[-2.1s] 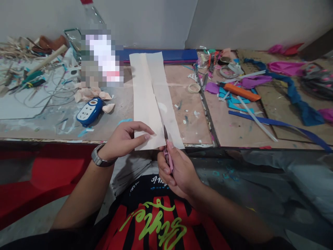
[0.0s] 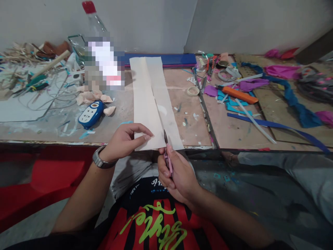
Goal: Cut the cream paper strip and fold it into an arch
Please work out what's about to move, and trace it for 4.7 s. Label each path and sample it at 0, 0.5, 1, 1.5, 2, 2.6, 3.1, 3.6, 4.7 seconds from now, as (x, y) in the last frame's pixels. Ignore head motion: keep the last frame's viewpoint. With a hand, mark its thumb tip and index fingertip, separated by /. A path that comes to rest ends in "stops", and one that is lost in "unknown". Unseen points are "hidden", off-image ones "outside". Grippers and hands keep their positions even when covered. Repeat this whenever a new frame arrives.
cream paper strip: (153, 103) (153, 104) (153, 106) (153, 108) (154, 108) (153, 108) (154, 109) (154, 110) (154, 112)
left hand: (151, 136)/(152, 136) (151, 136)/(152, 137) (150, 132)/(152, 126) (151, 134)/(151, 133) (151, 134)/(152, 133) (151, 134)/(152, 133) (151, 132)/(151, 130) (151, 136)/(152, 133) (151, 132)/(151, 128)
right hand: (168, 143)/(161, 153) (167, 143)/(162, 153) (167, 146)/(160, 156) (166, 147)/(158, 156) (166, 146)/(164, 168) (166, 145)/(165, 168) (165, 146)/(163, 165) (166, 144)/(162, 159) (167, 144)/(164, 159)

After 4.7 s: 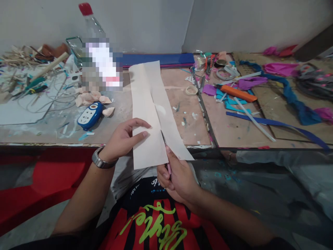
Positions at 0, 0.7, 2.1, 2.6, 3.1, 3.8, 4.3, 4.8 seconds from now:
cream paper strip: (152, 112) (153, 117) (154, 124) (154, 124) (154, 129) stops
pink-handled scissors: (167, 156) (167, 151) (165, 145) (166, 147) (166, 149) (164, 143) (165, 146) hidden
left hand: (150, 133)/(149, 128) (151, 140)/(152, 136) (150, 140)/(152, 136) (150, 133)/(150, 130) (149, 139)/(150, 135) (150, 137)/(151, 136) (149, 134)/(149, 131) (149, 133)/(149, 130)
right hand: (165, 144)/(163, 159) (167, 142)/(161, 154) (165, 142)/(156, 141) unknown

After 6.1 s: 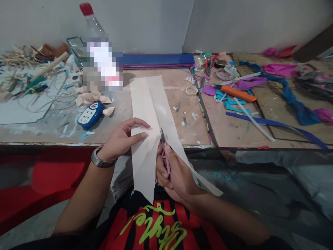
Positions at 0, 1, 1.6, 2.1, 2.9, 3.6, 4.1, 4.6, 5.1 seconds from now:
cream paper strip: (154, 131) (153, 131) (153, 129) (151, 129) (148, 129) (147, 130) (150, 129) (154, 128) (155, 133)
pink-handled scissors: (165, 153) (164, 156) (164, 156) (161, 156) (159, 156) (160, 161) (164, 156) (163, 147) (167, 153)
left hand: (149, 134)/(149, 128) (146, 132)/(149, 130) (147, 136)/(147, 134) (144, 132)/(143, 131) (139, 126)/(141, 121) (141, 133)/(140, 129) (147, 138)/(149, 133) (151, 138)/(153, 124) (154, 147)/(154, 119)
right hand: (165, 143)/(158, 153) (163, 142)/(158, 153) (163, 143)/(156, 153) (160, 144)/(151, 153) (160, 146)/(153, 152) (159, 151)/(154, 161) (163, 146)/(158, 155) (159, 154)/(158, 146) (166, 154)/(160, 151)

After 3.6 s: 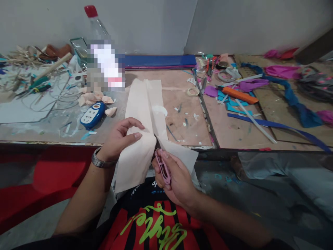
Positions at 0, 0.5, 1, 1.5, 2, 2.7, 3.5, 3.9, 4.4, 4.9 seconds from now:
cream paper strip: (149, 131) (152, 130) (156, 128) (158, 133) (159, 134) (163, 129) (157, 127) (153, 126) stops
pink-handled scissors: (162, 161) (166, 156) (165, 148) (169, 154) (170, 153) (174, 158) (169, 157) stops
left hand: (144, 133)/(142, 129) (149, 138)/(151, 134) (153, 138)/(155, 124) (157, 147)/(156, 120) (157, 147)/(157, 125) (153, 114)/(148, 105) (151, 126)/(140, 106) (148, 125)/(135, 105) (146, 125)/(133, 105) (154, 135)/(151, 121)
right hand: (161, 151)/(156, 161) (166, 146)/(160, 156) (161, 154)/(160, 147) (168, 154)/(162, 151) (168, 153)/(161, 147) (171, 163)/(166, 152) (169, 156)/(164, 164) (169, 158)/(165, 172) (166, 157)/(164, 170) (167, 157)/(162, 164)

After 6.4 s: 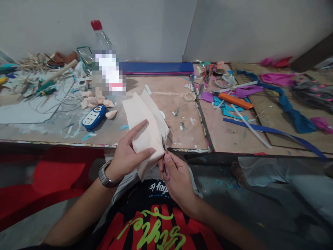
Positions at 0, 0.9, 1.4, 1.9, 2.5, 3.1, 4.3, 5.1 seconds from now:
left hand: (155, 149)/(147, 122) (154, 148)/(145, 120) (154, 149)/(146, 122) (156, 153)/(148, 124) (156, 153)/(147, 125) (156, 153)/(147, 124) (158, 159)/(150, 128) (158, 159)/(149, 127)

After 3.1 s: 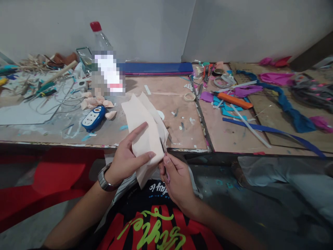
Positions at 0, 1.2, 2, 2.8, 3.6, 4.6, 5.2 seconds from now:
cream paper strip: (149, 133) (152, 136) (152, 136) (153, 136) (155, 138) (151, 135) (150, 134)
left hand: (155, 153)/(146, 124) (157, 159)/(149, 128) (157, 159)/(149, 127) (157, 162)/(149, 127) (158, 165)/(150, 129) (150, 137)/(144, 117) (150, 137)/(143, 114)
right hand: (163, 156)/(160, 167) (166, 154)/(161, 164) (165, 153)/(160, 162) (167, 154)/(161, 160) (167, 154)/(161, 159) (165, 160)/(158, 166) (164, 159)/(159, 165)

